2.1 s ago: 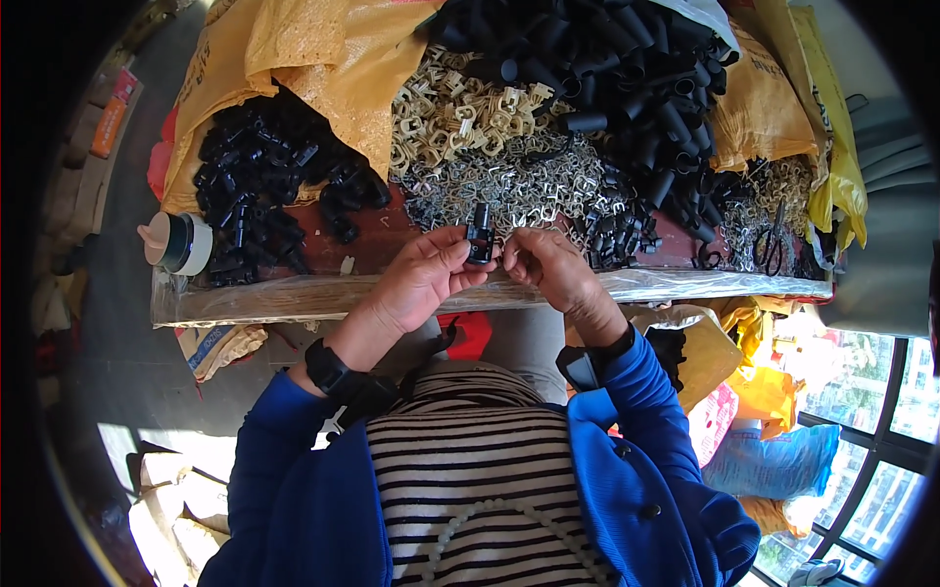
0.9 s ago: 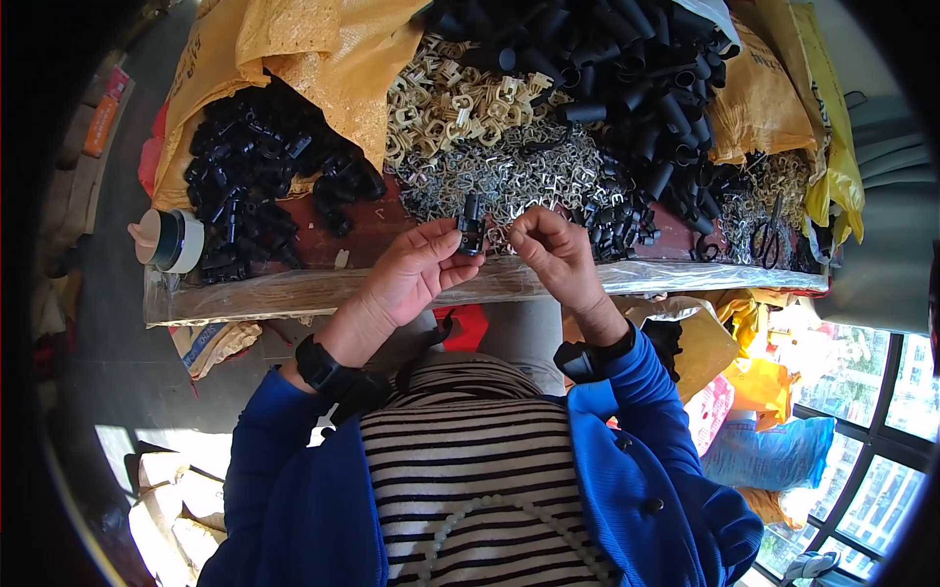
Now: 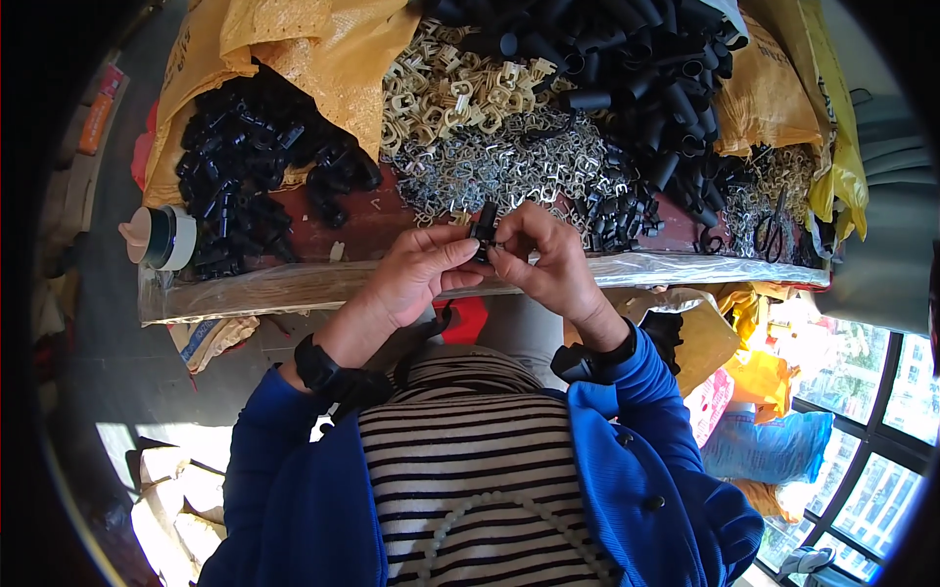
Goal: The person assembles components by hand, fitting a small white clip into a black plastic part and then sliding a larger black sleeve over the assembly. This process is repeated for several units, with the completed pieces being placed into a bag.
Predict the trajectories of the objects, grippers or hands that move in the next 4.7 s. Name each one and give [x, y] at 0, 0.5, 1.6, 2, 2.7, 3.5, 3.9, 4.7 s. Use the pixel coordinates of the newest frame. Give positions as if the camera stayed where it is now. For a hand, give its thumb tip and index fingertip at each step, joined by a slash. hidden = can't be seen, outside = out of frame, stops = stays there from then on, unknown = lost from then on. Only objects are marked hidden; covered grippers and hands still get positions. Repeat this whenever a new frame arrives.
black plastic stem part: [483, 235] [467, 225] [510, 195] [495, 218] [475, 267] [494, 230] [494, 229] [506, 229]
cream plastic clip: hidden hidden [543, 207] [543, 209] [485, 258] [493, 240] [492, 240] [502, 235]
small black button: hidden hidden hidden hidden hidden hidden [622, 200] [510, 219]
left hand: [463, 241]/[481, 235] [450, 232]/[465, 227] [487, 198]/[506, 193] [469, 216]/[488, 217] [458, 239]/[479, 255] [485, 239]/[491, 231] [484, 238]/[488, 230] [506, 233]/[514, 228]
right hand: [496, 254]/[502, 245] [504, 145]/[510, 137] [551, 216]/[541, 197] [545, 220]/[534, 197] [493, 269]/[478, 250] [625, 195]/[628, 189] [636, 183]/[632, 182] [519, 218]/[522, 210]

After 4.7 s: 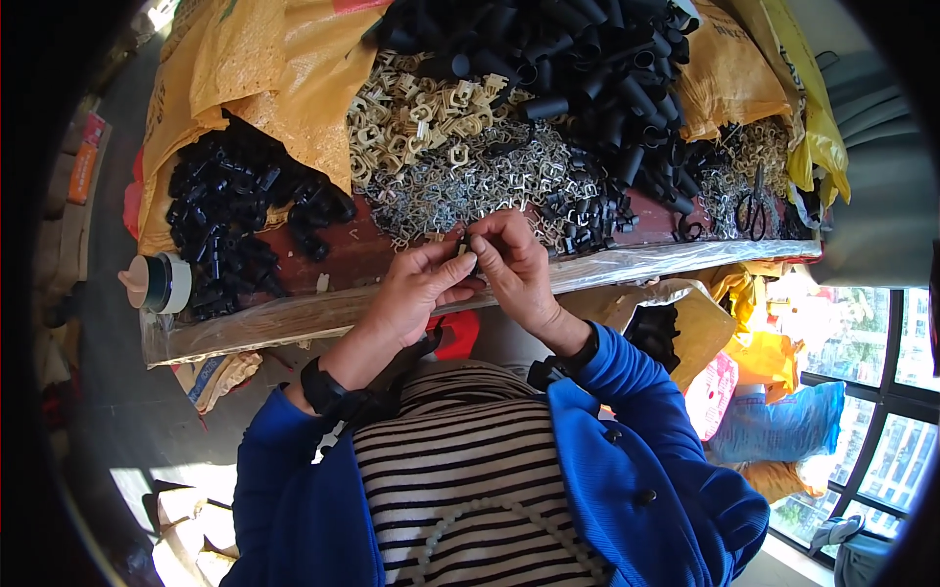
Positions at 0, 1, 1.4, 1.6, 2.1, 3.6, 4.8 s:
black plastic stem part: [467, 249] [453, 250] [452, 259] [449, 262] [433, 281] hidden hidden
cream plastic clip: [464, 255] [441, 256] [438, 260] [435, 263] [443, 282] hidden hidden
black sleeve with strap: hidden [665, 179] [631, 209] [529, 258] [488, 287] [490, 294] hidden
left hand: [467, 253]/[475, 248] [443, 263]/[449, 243] [431, 260]/[444, 248] [432, 264]/[444, 251] [445, 286]/[448, 260] [468, 271]/[466, 250] [266, 307]/[248, 273]
right hand: [478, 238]/[481, 230] [667, 191]/[687, 183] [653, 184]/[618, 175] [542, 203]/[506, 215] [483, 225]/[454, 253] [490, 338]/[450, 249] [707, 312]/[718, 301]

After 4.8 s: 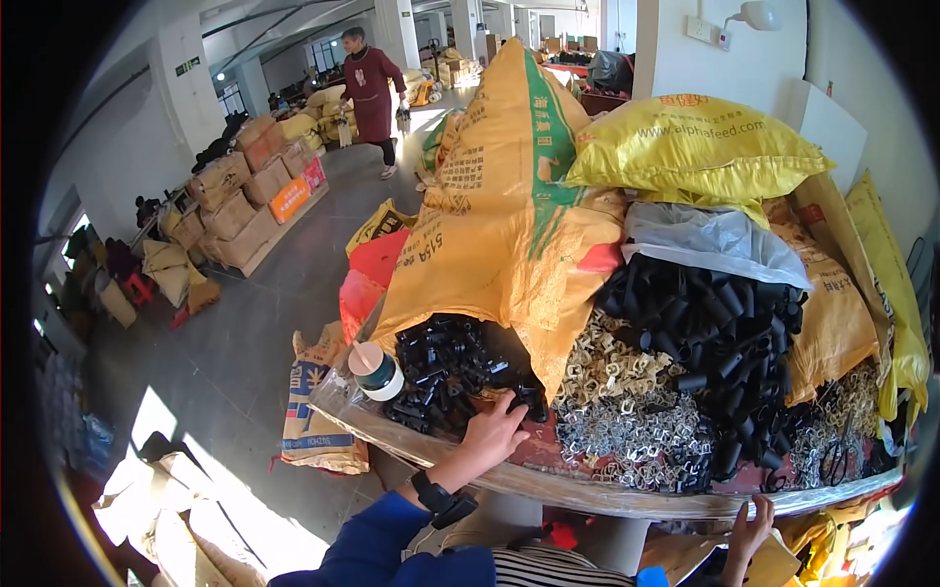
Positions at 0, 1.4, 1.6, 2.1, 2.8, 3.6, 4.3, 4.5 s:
black plastic stem part: hidden [533, 461] [520, 467] [545, 485] [547, 488] [599, 445] stops
left hand: [523, 429]/[521, 409] [531, 462]/[540, 454] [525, 471]/[532, 462] [556, 497]/[551, 490] [559, 495]/[551, 483] [589, 440]/[598, 443] stops
right hand: [748, 504]/[757, 498] [586, 459]/[590, 456] [584, 466]/[586, 464] [560, 491]/[558, 491] [567, 493]/[562, 488] [605, 453]/[606, 448] [602, 459]/[603, 455] [618, 449]/[621, 444]

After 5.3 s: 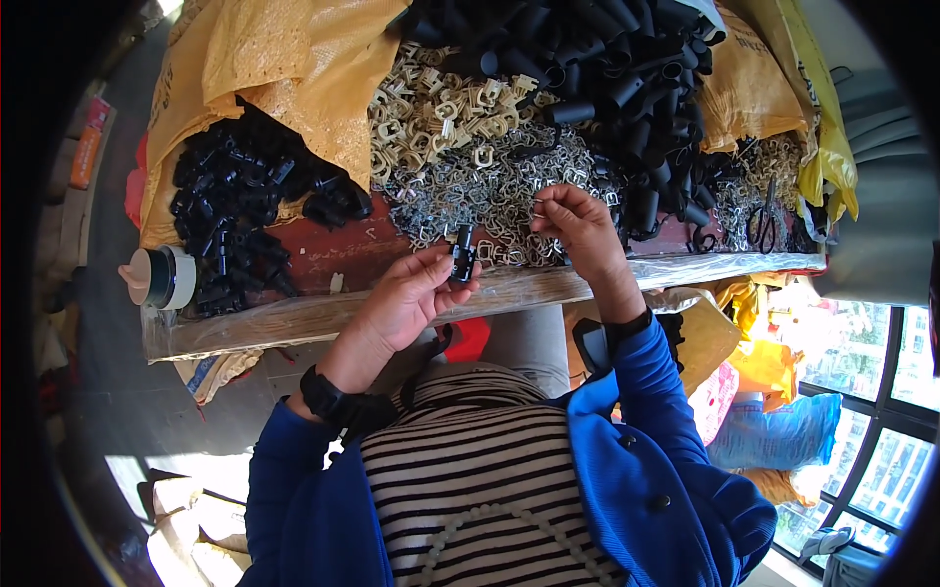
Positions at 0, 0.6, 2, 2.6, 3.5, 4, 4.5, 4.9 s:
black plastic stem part: [463, 255] [461, 254] [460, 267] [459, 263] [441, 230] [456, 232] [458, 238] [462, 244]
small metal clip: [536, 213] [475, 251] hidden hidden hidden hidden hidden hidden
cream plastic clip: hidden hidden hidden hidden hidden hidden [494, 236] [466, 260]
left hand: [443, 257]/[464, 251] [443, 261]/[464, 249] [443, 273]/[462, 264] [448, 275]/[464, 264] [432, 245]/[445, 232] [442, 246]/[456, 232] [450, 251]/[461, 236] [444, 260]/[461, 243]
right hand: [548, 202]/[540, 198] [487, 249]/[479, 246] [474, 284]/[476, 275] [467, 280]/[473, 263] [474, 225]/[474, 217] [484, 240]/[473, 235] [503, 221]/[499, 211] [471, 243]/[471, 233]

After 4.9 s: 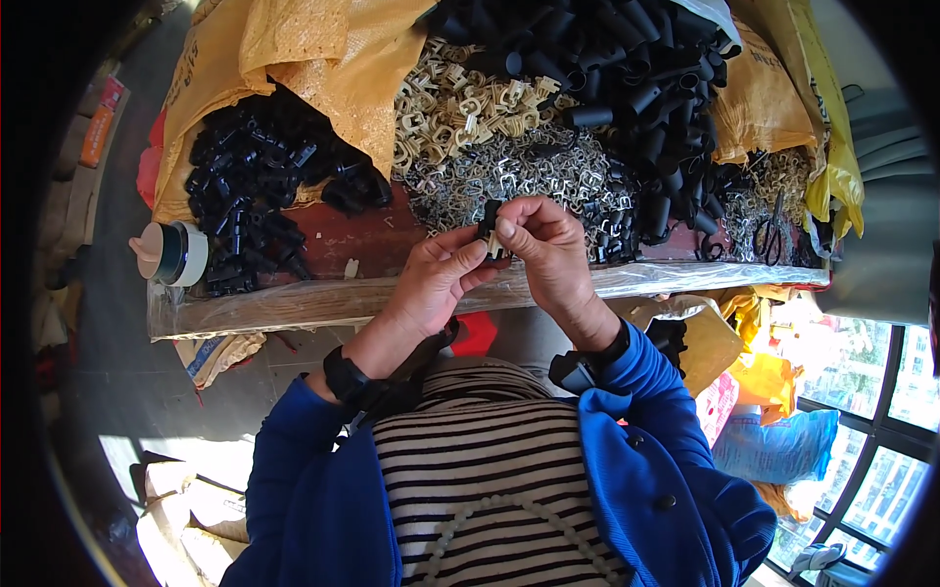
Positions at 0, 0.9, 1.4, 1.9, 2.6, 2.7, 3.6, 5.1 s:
black plastic stem part: [492, 229] [504, 223] [509, 220] [520, 229] [544, 227] [545, 222] [491, 243] [453, 319]
cream plastic clip: [498, 244] [506, 237] [510, 233] [517, 238] hidden hidden hidden hidden
small black button: hidden hidden [585, 208] [530, 219] hidden hidden hidden hidden
black sleeve with strap: hidden hidden hidden hidden hidden hidden [741, 196] [496, 350]
right hand: [503, 227]/[504, 217] [627, 209]/[640, 209] [588, 219]/[592, 218] [534, 228]/[535, 219] [556, 241]/[559, 209] [563, 239]/[568, 205] [733, 201]/[752, 184] [495, 328]/[482, 309]

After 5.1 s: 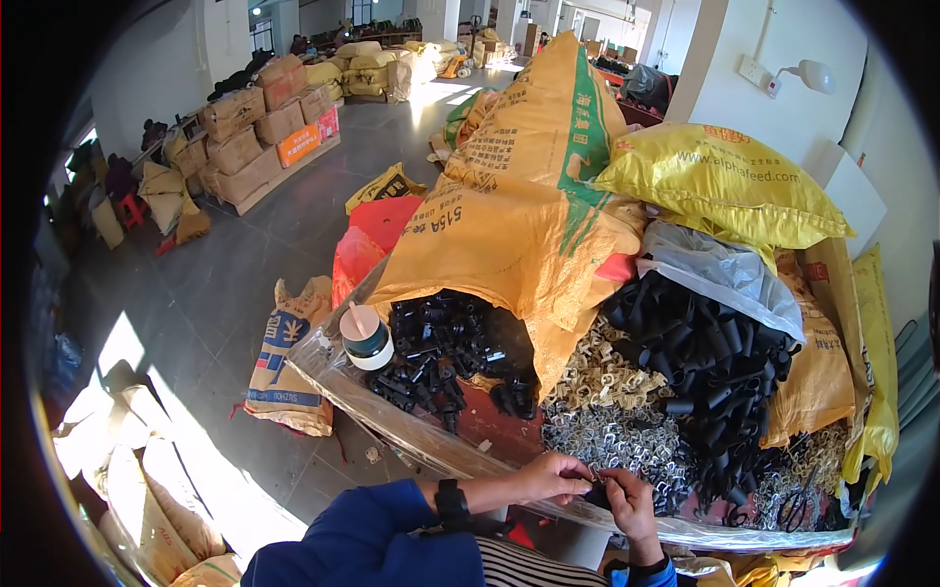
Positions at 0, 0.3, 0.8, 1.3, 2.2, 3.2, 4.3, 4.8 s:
black sleeve with strap: [601, 495] [600, 492] [588, 502] [604, 484] [600, 484] [660, 494] hidden hidden
black plastic stem part: hidden hidden hidden hidden hidden hidden [553, 385] [563, 425]
left hand: [589, 488]/[591, 483] [593, 482]/[595, 479] [587, 479]/[590, 471] [597, 489]/[606, 475] [628, 456]/[640, 438] [648, 481]/[646, 469] [572, 416]/[571, 406] [566, 412]/[564, 418]
right hand: [607, 483]/[603, 475] [615, 475]/[609, 471] [573, 517]/[582, 468] [585, 493]/[599, 465] [586, 495]/[592, 477] [659, 497]/[668, 473] [718, 569]/[724, 566] [640, 471]/[642, 467]

